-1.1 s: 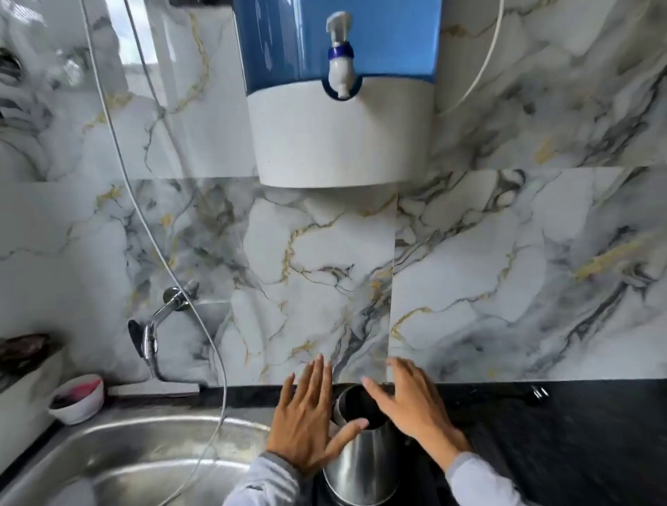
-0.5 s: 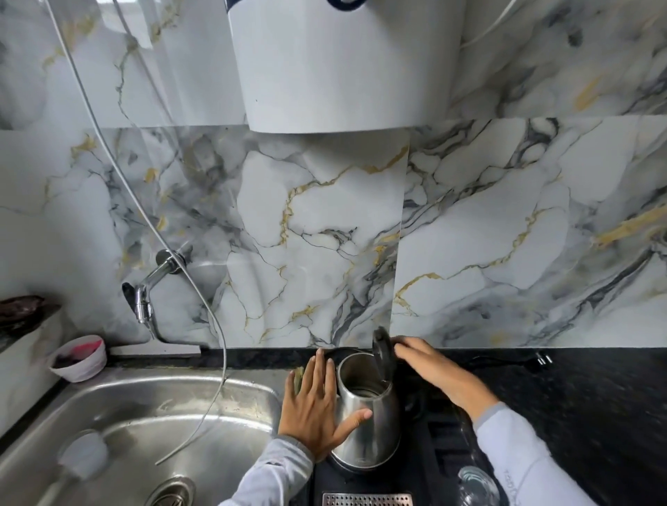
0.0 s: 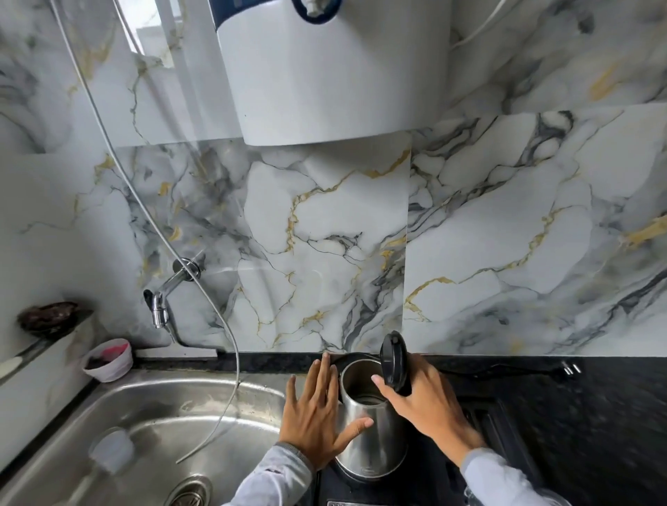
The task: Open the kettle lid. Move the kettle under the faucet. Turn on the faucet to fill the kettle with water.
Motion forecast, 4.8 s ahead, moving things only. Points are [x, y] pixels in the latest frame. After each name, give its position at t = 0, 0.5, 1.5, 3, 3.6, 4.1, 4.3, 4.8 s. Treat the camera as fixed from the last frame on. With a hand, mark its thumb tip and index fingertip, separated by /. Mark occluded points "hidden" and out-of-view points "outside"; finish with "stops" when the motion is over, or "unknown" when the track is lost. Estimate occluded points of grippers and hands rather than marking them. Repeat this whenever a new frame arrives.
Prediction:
stainless steel electric kettle: [372, 424] [370, 419] [164, 391] [165, 378] [163, 375] [164, 376] [165, 375] [161, 380]
black hinged kettle lid: [393, 361] [389, 346] [169, 331] [169, 324] stops
left hand: [370, 420]/[329, 382] [367, 408]/[328, 370] [146, 384]/[138, 355] [149, 371]/[139, 341] [149, 370]/[140, 338] [149, 371]/[139, 334] [150, 371]/[140, 335] [151, 322]/[153, 309]
right hand: [374, 379]/[391, 371] [378, 368]/[398, 368] [165, 354]/[198, 350] [164, 344]/[192, 339] stops

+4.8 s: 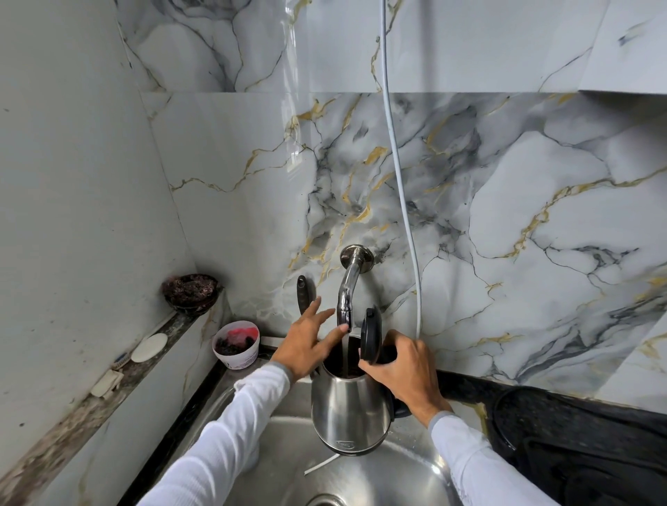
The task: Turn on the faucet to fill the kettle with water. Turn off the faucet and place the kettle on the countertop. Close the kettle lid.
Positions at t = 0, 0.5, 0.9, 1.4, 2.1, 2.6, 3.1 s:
stainless steel electric kettle: [351, 402] [351, 403] [383, 427] outside outside outside outside
black hinged kettle lid: [370, 335] [370, 335] [407, 354] outside outside outside outside
left hand: [346, 328]/[334, 307] [359, 322]/[336, 319] [374, 432]/[342, 355] outside/[544, 421] outside/[628, 443] outside/[659, 440] outside
right hand: [358, 357]/[383, 354] [357, 356]/[380, 353] [392, 382]/[420, 381] [653, 460]/outside outside outside outside

